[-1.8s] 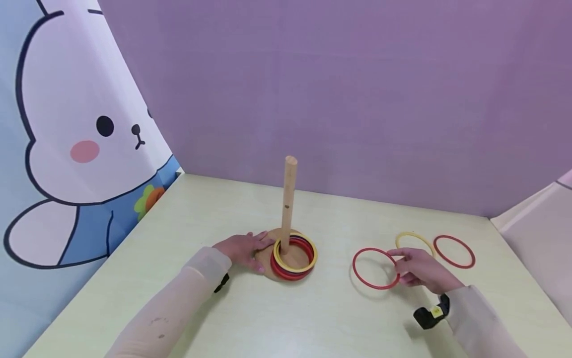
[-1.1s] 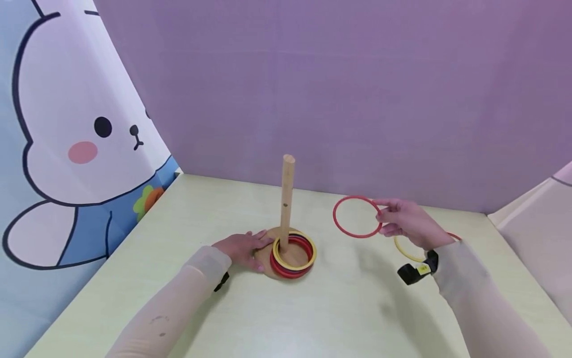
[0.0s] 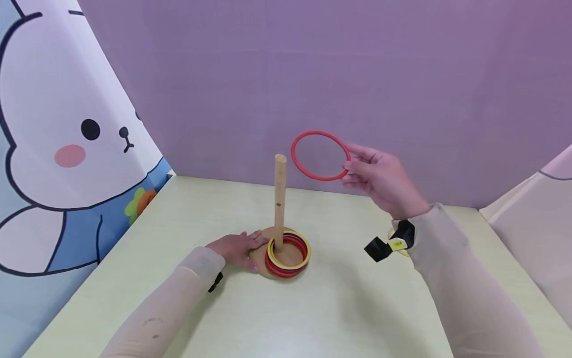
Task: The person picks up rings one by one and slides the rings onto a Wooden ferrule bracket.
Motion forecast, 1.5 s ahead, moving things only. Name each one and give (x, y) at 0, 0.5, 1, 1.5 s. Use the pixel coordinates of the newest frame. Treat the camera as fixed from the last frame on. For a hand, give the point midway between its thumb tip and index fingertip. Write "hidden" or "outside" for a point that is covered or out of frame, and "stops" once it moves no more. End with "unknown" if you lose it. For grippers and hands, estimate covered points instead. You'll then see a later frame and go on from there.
red plastic ring: (321, 156) (299, 155) (286, 165) (284, 173)
right hand: (341, 154) (321, 153) (308, 160) (306, 166)

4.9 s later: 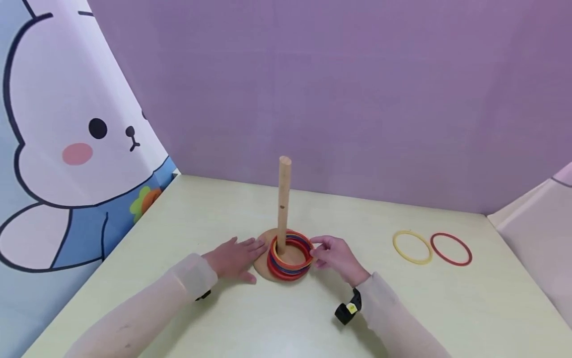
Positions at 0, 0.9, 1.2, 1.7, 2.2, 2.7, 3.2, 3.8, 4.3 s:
red plastic ring: (291, 250) (281, 237) stops
yellow plastic ring: (412, 247) (412, 247) (413, 248) (415, 264) (418, 280) (415, 288) (399, 287) (389, 277) (376, 261)
left hand: (260, 265) (257, 274) (256, 275) (257, 277) (256, 278) (257, 274) (259, 266) stops
right hand: (310, 247) (404, 256) (413, 259) (423, 283) (432, 286) (430, 291) (415, 287) (403, 274) (390, 257)

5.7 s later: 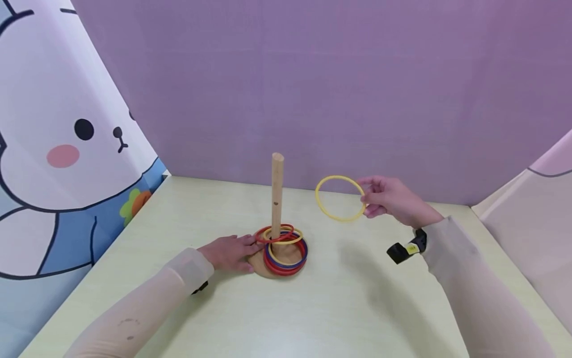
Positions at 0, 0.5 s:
yellow plastic ring: (341, 198) (330, 172)
right hand: (357, 192) (350, 170)

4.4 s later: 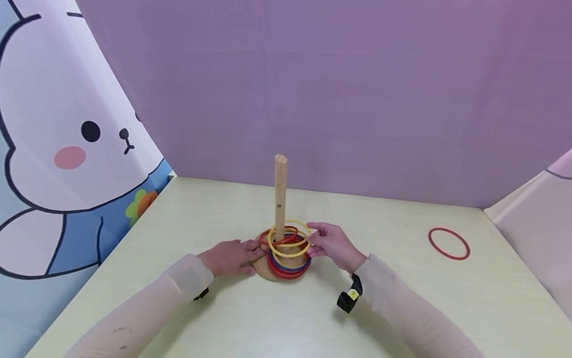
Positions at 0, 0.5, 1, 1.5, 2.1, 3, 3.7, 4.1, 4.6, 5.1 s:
red plastic ring: (449, 244) (449, 244) (449, 244) (449, 244) (448, 245) (448, 247) (448, 248) (449, 248) (441, 253) (416, 261)
right hand: (306, 233) (307, 239) (311, 241) (361, 236) (426, 243) (440, 252) (438, 254) (440, 256) (432, 264) (417, 279)

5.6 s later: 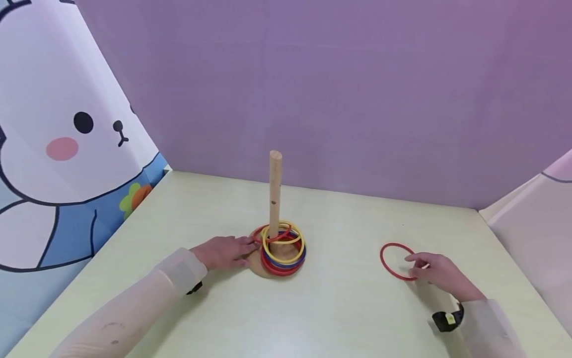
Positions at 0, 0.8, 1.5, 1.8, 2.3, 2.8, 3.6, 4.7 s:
red plastic ring: (400, 262) (402, 262) (401, 262) (402, 266) (400, 267) (394, 263) (372, 234) (309, 180)
right hand: (406, 268) (418, 262) (415, 263) (413, 263) (409, 265) (404, 258) (385, 225) (327, 173)

